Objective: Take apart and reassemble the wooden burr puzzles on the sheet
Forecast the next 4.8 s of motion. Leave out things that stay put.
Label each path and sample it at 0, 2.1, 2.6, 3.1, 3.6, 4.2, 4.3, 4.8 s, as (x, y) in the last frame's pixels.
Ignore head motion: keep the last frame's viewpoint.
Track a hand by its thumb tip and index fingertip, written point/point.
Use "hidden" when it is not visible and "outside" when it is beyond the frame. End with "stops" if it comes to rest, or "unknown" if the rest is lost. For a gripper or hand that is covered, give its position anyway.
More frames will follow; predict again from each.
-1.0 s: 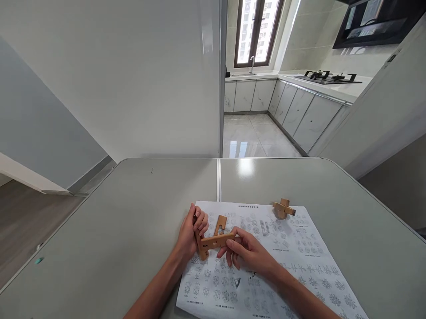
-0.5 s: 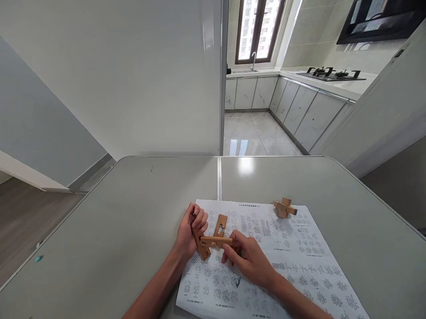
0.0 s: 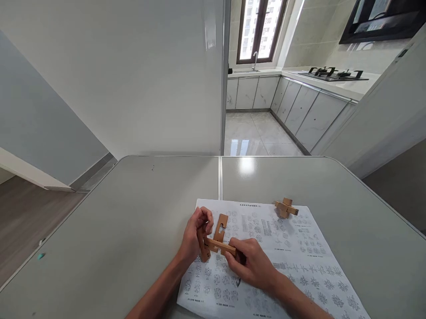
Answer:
flat wooden puzzle piece with slot and side notch: (221, 245) (227, 228) (224, 230) (235, 215) (234, 215) (241, 209) (239, 209) (234, 211)
flat wooden puzzle piece with central slot: (203, 243) hidden (231, 232) (240, 222) (239, 222) (245, 214) (245, 213) (242, 217)
flat wooden puzzle piece with C-shaped notch: (220, 228) hidden hidden (223, 226) (219, 223) (231, 216) (233, 217) (237, 223)
right hand: (226, 255)/(240, 261) (236, 232)/(242, 249) (234, 235)/(232, 246) (244, 221)/(244, 235) (244, 221)/(245, 235) (246, 218)/(251, 233) (246, 218)/(251, 233) (241, 226)/(245, 239)

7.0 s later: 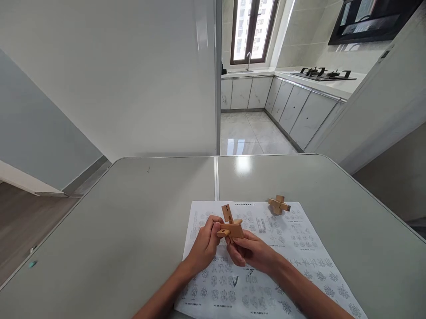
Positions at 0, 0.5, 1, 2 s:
flat wooden puzzle piece with slot and side notch: (229, 218) (229, 220) (228, 223) (279, 228)
flat wooden puzzle piece with central slot: (232, 226) (226, 233) (225, 234) (279, 231)
flat wooden puzzle piece with C-shaped notch: (233, 230) (237, 231) (237, 232) (281, 231)
left hand: (219, 222)/(223, 230) (224, 225)/(222, 236) (223, 223)/(224, 233) (225, 224)/(227, 221)
right hand: (232, 237)/(231, 245) (231, 239)/(230, 257) (230, 243)/(229, 262) (277, 236)/(273, 255)

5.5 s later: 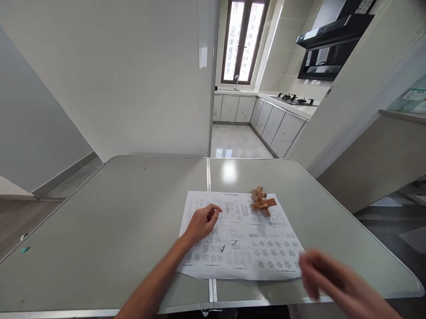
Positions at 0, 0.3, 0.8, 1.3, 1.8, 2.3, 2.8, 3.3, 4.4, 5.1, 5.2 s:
flat wooden puzzle piece with slot and side notch: (264, 205) (264, 205) (262, 208) (239, 214) (225, 214) (225, 220) (228, 222) (229, 216) (227, 222) stops
flat wooden puzzle piece with central slot: (262, 206) (262, 206) (262, 212) (242, 215) (220, 215) (220, 220) (228, 216) (230, 217) (231, 226) stops
flat wooden puzzle piece with C-shaped notch: (262, 204) (262, 204) (263, 209) (244, 213) (223, 216) (223, 225) (228, 223) (231, 216) (232, 221) (229, 222) (227, 222)
left hand: (220, 212)/(222, 215) (218, 208)/(220, 212) (218, 208)/(218, 210) (219, 207)/(219, 207) (219, 209)/(225, 211) (218, 210)/(220, 220) (222, 217)/(224, 216) (230, 230)/(223, 210) (238, 243)/(228, 208) (237, 248)/(230, 209) (237, 247)/(232, 211)

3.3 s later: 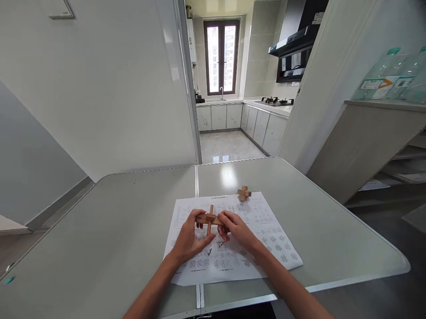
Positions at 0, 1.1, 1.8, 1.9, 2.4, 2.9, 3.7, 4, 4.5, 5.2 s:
flat wooden puzzle piece with slot and side notch: (210, 219) (206, 225) (203, 228) (203, 226) (203, 219) (207, 215) (201, 224) (200, 229) (221, 211) (204, 224)
flat wooden puzzle piece with central slot: (210, 220) (211, 229) (206, 230) (206, 232) (207, 216) (211, 215) (206, 224) (206, 228) (187, 216) (192, 223)
flat wooden puzzle piece with C-shaped notch: (210, 218) (208, 223) (201, 227) (198, 228) (196, 237) (175, 214) (147, 222) stops
left hand: (213, 233)/(206, 214) (221, 246)/(211, 211) (219, 250)/(211, 212) (219, 249)/(213, 214) (213, 234)/(213, 230) (186, 208)/(186, 205) (202, 226)/(200, 206) (217, 247)/(209, 211) (201, 226)/(191, 203) (202, 231)/(202, 215)
right hand: (218, 213)/(220, 225) (217, 217)/(219, 228) (216, 219)/(219, 228) (215, 218)/(218, 228) (218, 212)/(221, 221) (222, 210)/(225, 219) (217, 216)/(221, 225) (217, 218)/(221, 227) (233, 205)/(237, 217) (220, 213)/(223, 224)

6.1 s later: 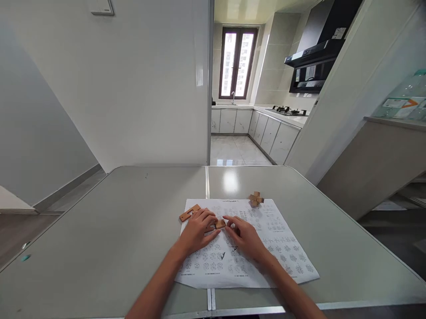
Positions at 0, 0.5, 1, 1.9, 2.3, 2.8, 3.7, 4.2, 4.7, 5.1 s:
flat wooden puzzle piece with slot and side notch: (219, 224) (207, 213) (201, 209) (198, 211) stops
flat wooden puzzle piece with central slot: (203, 214) (199, 209) (195, 206) (192, 209) stops
small chunky wooden burr puzzle: (256, 199) (256, 199) (256, 199) (250, 204) (248, 206) (224, 220) stops
left hand: (218, 230)/(219, 222) (205, 215)/(205, 212) (200, 213)/(202, 206) (204, 217)/(208, 211) (207, 219)/(211, 215) (223, 225)/(220, 210) (226, 234)/(222, 213) (229, 233)/(224, 213) (230, 238)/(227, 214) (230, 233)/(225, 212)
right hand: (227, 227)/(221, 218) (230, 223)/(226, 220) (246, 211)/(245, 207) unknown

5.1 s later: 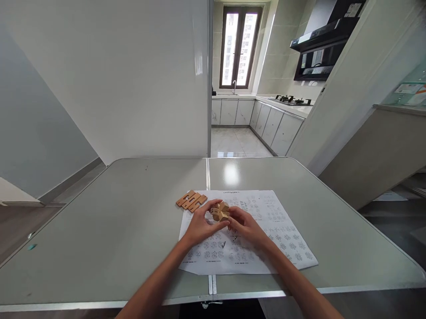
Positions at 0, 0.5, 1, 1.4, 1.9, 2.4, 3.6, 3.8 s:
left hand: (229, 223)/(224, 202) (230, 228)/(225, 203) (231, 233)/(227, 207) (223, 213)/(230, 211) (222, 212)/(225, 210) (223, 216)/(227, 213) (218, 208)/(217, 204) (221, 213)/(218, 207)
right hand: (226, 218)/(225, 217) (225, 219)/(222, 215) (225, 223)/(225, 212) (224, 225)/(221, 211) (221, 229)/(222, 215) (222, 227)/(221, 209) (227, 215)/(225, 213) (228, 214)/(227, 217)

